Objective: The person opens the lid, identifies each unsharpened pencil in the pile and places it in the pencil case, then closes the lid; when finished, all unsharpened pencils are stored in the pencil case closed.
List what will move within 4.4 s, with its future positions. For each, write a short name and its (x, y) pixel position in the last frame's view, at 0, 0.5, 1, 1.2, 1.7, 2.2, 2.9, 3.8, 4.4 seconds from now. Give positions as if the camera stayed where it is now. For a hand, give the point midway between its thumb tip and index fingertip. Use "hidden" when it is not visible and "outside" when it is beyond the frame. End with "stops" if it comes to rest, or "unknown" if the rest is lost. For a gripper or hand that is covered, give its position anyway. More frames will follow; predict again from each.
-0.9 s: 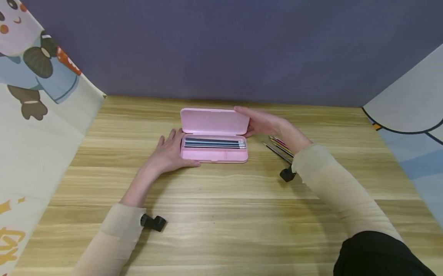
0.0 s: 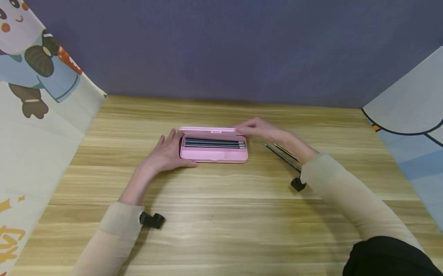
pink pencil case lid: (213, 131) (213, 141) (214, 145) stops
left hand: (191, 147) (187, 145) (189, 146) (191, 145) (198, 146) stops
right hand: (235, 129) (232, 145) (230, 151) stops

